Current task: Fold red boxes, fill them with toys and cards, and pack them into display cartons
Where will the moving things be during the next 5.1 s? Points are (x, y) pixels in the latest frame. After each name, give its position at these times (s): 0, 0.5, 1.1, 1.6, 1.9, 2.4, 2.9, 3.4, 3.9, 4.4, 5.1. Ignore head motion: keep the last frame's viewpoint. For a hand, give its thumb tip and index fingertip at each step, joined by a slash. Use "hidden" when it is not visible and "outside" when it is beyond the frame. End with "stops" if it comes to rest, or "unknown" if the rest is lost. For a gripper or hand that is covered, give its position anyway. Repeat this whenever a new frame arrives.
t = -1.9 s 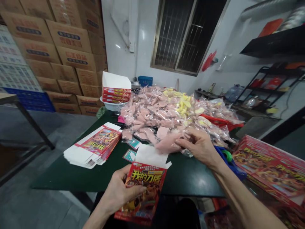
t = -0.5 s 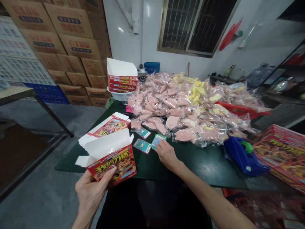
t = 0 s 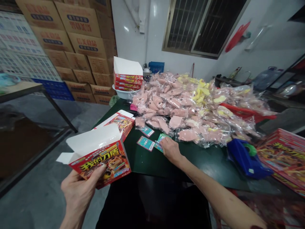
red printed toy box: (101, 162) (91, 164) (72, 168) (71, 170) (71, 171) (122, 156) (138, 151) (152, 151) (156, 152) (154, 153) (157, 150)
teal-backed trading card: (146, 143) (146, 143) (146, 143) (146, 143) (131, 162) (161, 142) (186, 151) (182, 152) stops
colorful trading card: (160, 145) (161, 144) (134, 161) (141, 144) (136, 159) (171, 143) (186, 150) (199, 155) (167, 140) (158, 141) hidden
left hand: (103, 166)/(95, 163) (95, 168)/(85, 165) (78, 173)/(66, 173) unknown
right hand: (160, 142)/(161, 146) (162, 151)/(168, 151) (139, 146)/(140, 149) (149, 148)/(143, 145) (142, 181)/(145, 168) (176, 141)/(181, 150) (190, 159)/(190, 158) (209, 156)/(208, 155) (194, 147)/(181, 142) (167, 145)/(160, 139) (170, 150)/(174, 139)

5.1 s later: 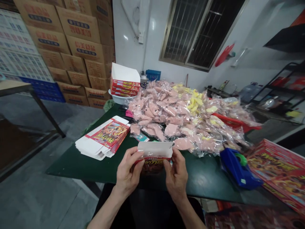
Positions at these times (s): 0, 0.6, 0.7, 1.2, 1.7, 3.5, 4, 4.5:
left hand: (140, 161)/(142, 153) (142, 150)/(142, 150) (139, 151)/(141, 154) (145, 154)/(146, 149) (141, 154)/(146, 153) unknown
right hand: (167, 162)/(171, 150) (171, 160)/(167, 154) (171, 164)/(167, 157) (167, 159)/(167, 151) (167, 165)/(162, 156) (256, 166)/(254, 167) (257, 178)/(254, 176) (263, 187)/(261, 195)

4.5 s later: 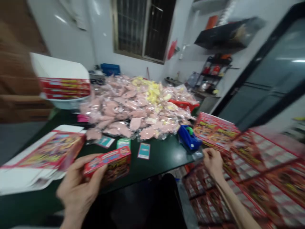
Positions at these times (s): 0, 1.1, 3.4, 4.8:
red printed toy box: (110, 165) (108, 172) hidden hidden
red printed toy box: (50, 151) (50, 151) (58, 155) (114, 159)
left hand: (105, 163)/(94, 157) (101, 176)/(111, 165) (40, 167)/(37, 155) (99, 166)/(96, 159)
right hand: (199, 146)/(199, 151) (113, 166)/(128, 154) (161, 125)/(158, 121) (120, 146)/(127, 139)

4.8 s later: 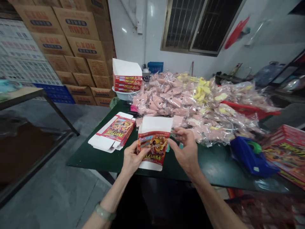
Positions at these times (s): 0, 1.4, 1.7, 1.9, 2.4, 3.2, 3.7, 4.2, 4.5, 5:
red printed toy box: (153, 147) (162, 154) (163, 155) (164, 155) (162, 154) (155, 150) (156, 150) (159, 152) (161, 153) (161, 154)
left hand: (149, 149)/(147, 142) (150, 146)/(156, 146) (158, 146)/(159, 142) (158, 147)/(162, 146) (157, 156)/(161, 150) (158, 150)/(149, 140) (160, 148)/(152, 141) unknown
right hand: (171, 139)/(179, 134) (180, 148)/(178, 145) (180, 147)/(179, 143) (182, 149)/(178, 146) (178, 153)/(177, 147) (272, 151)/(271, 154) (276, 159)/(273, 159) (275, 168)/(272, 170) (220, 167)/(216, 165) (170, 151)/(178, 145)

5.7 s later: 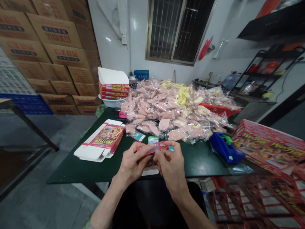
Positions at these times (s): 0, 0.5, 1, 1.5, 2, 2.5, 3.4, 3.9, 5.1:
red printed toy box: (152, 155) (153, 154) (143, 153) (151, 146) (146, 152) (141, 157) (153, 161) (152, 157) (146, 160)
pink and cream toy in clear bag: hidden hidden hidden hidden (182, 120) (184, 118) (161, 137) (163, 145) (151, 141)
left hand: (148, 155)/(154, 146) (148, 154)/(157, 144) (131, 148)/(128, 140) (140, 155)/(123, 135) unknown
right hand: (156, 149)/(165, 145) (157, 149)/(166, 147) (158, 161)/(169, 148) (155, 150)/(158, 145) (185, 120)/(186, 120) (188, 116)/(190, 117) (175, 144)/(168, 140) (166, 143)/(165, 147) (147, 169)/(145, 156)

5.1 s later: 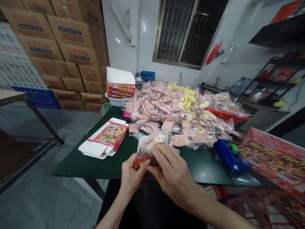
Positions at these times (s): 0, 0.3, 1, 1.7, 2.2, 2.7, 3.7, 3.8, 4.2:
red printed toy box: (148, 162) (150, 161) (153, 157) (146, 162) (106, 162) (106, 163) (108, 168) (120, 166) (153, 165)
pink and cream toy in clear bag: (155, 142) (154, 149) hidden hidden hidden hidden hidden hidden hidden
teal-backed trading card: (175, 153) (175, 153) (175, 153) (175, 153) (173, 160) (176, 152) (158, 143) (165, 137) (178, 148)
left hand: (149, 159)/(144, 165) (151, 163)/(146, 163) (151, 161)/(149, 167) (143, 166)/(131, 163) (111, 164)/(100, 164) (110, 166)/(97, 165) (110, 168)/(99, 173) (121, 166)/(110, 169) (151, 174)/(141, 157)
right hand: (149, 171)/(148, 157) (162, 168)/(160, 155) (144, 162)/(145, 159) (164, 162)/(168, 150) (176, 181)/(173, 167) (185, 154)/(178, 148) (160, 144)/(160, 149) (169, 138)/(169, 137) (183, 154)/(179, 150)

